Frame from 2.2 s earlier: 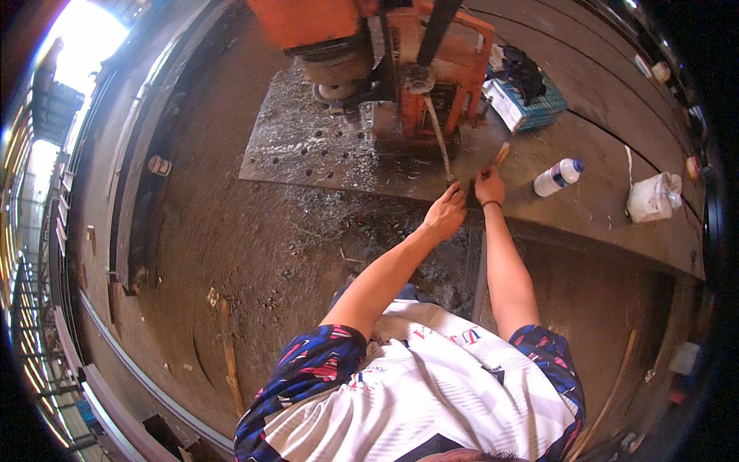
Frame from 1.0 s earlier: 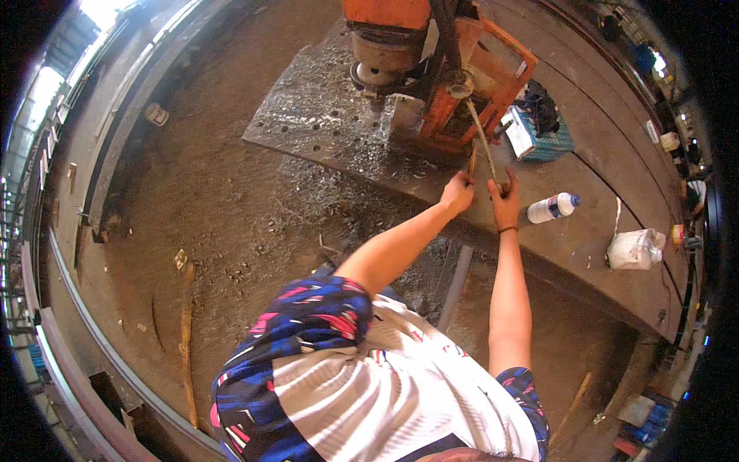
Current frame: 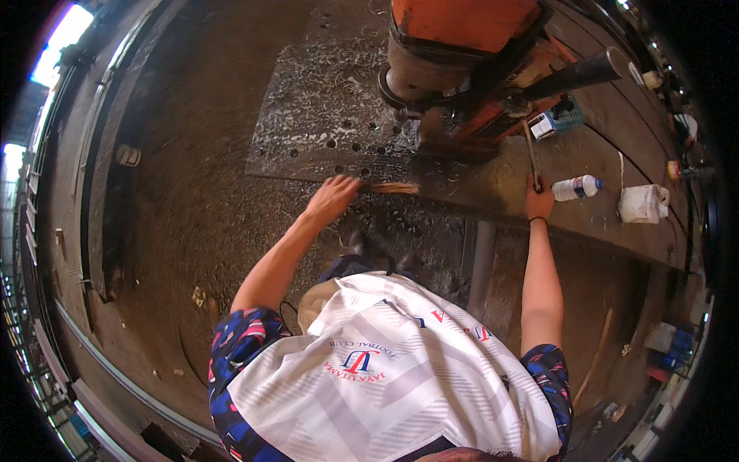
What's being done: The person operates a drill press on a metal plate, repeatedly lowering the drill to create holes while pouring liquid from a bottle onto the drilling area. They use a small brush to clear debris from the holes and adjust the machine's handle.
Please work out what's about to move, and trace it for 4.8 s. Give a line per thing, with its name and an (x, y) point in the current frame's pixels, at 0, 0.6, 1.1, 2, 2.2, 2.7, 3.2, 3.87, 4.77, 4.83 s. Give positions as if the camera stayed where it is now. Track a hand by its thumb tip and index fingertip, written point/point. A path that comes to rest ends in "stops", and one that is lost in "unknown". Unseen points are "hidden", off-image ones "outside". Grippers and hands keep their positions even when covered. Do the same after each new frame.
small wooden-handled brush: (385, 188) (347, 126) (342, 74) (339, 159) (205, 183) (446, 201) (332, 184) (295, 131) (387, 136) (359, 120)
drill press feed handle with black grips: (520, 109) (532, 126) (534, 131) (528, 111) (517, 103) (509, 92) (506, 89) (513, 94) (542, 115) (539, 115)
left hand: (349, 191)/(357, 178) (321, 130)/(323, 123) (331, 89)/(328, 86) (327, 199)/(322, 188) (217, 195)/(210, 200) (420, 223)/(426, 208) (331, 229)/(330, 213) (294, 160)/(288, 155) (357, 149)/(366, 135) (332, 136)/(338, 122)

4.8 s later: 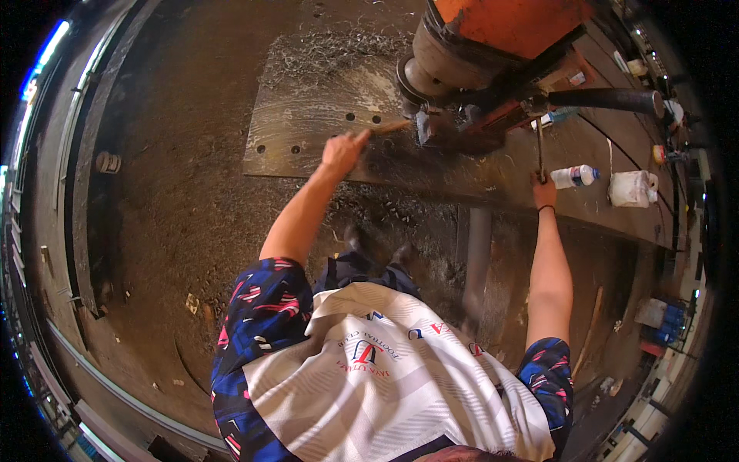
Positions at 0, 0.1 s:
small wooden-handled brush: (387, 128) (356, 112)
left hand: (357, 143)/(365, 128) (330, 130)/(335, 115)

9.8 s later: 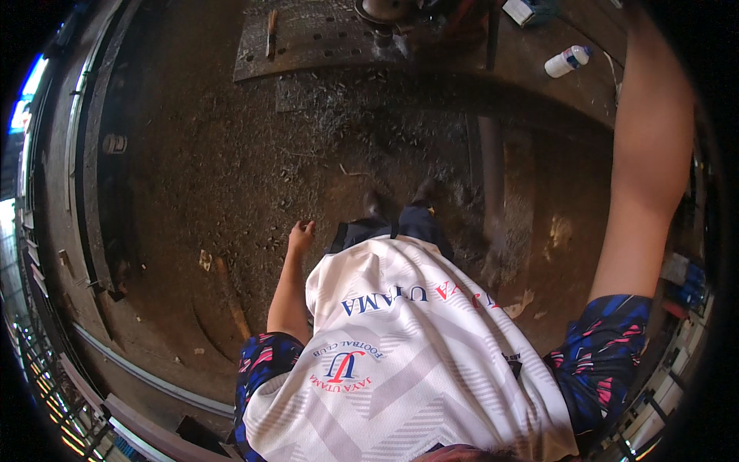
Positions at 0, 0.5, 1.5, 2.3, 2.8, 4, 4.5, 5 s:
left hand: (311, 222)/(309, 223) (315, 230)/(310, 231) (307, 189)/(306, 188) unknown

